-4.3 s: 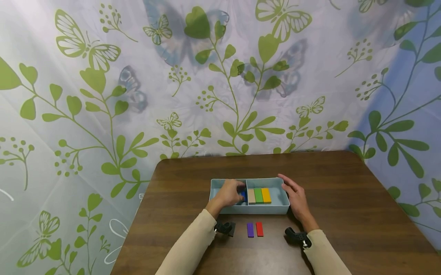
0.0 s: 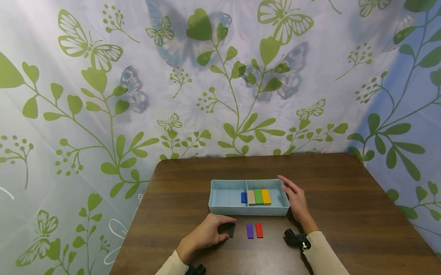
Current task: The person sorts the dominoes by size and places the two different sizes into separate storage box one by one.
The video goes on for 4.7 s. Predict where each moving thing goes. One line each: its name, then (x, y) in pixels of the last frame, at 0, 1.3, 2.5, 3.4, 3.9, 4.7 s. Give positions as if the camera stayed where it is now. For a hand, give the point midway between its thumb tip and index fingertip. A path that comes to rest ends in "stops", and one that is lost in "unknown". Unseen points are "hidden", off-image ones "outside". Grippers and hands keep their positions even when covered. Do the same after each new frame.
black domino: (232, 230) (228, 210) (237, 196) stops
left hand: (236, 230) (231, 211) (242, 196) (243, 197) (245, 197) (246, 193)

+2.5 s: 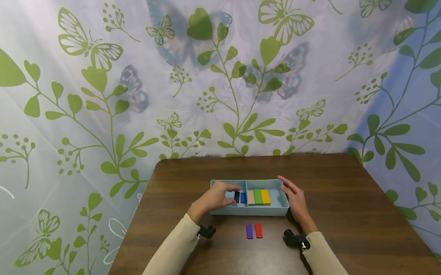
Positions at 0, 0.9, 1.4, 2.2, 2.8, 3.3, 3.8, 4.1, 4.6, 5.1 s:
left hand: (241, 196) (243, 196) (244, 197) (245, 193) (247, 198) (249, 209) (254, 223) (254, 226) (254, 230) (254, 231)

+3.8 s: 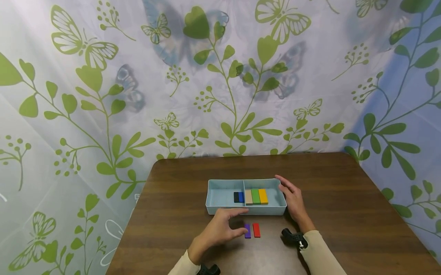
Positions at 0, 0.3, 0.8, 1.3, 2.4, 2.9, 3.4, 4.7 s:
purple domino: (247, 231) (247, 231) (247, 231) (247, 231) (243, 218) (231, 201) (228, 194) (231, 197)
left hand: (251, 222) (252, 225) (252, 230) (252, 231) (247, 218) (234, 202) (232, 195) (237, 197)

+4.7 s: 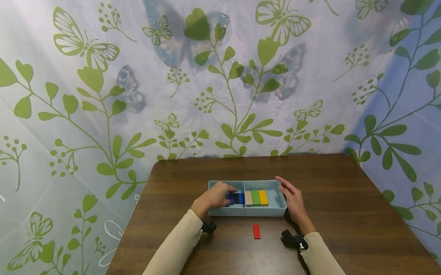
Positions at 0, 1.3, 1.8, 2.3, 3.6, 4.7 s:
left hand: (237, 198) (244, 194) (249, 198) (253, 205) (262, 230) (262, 231)

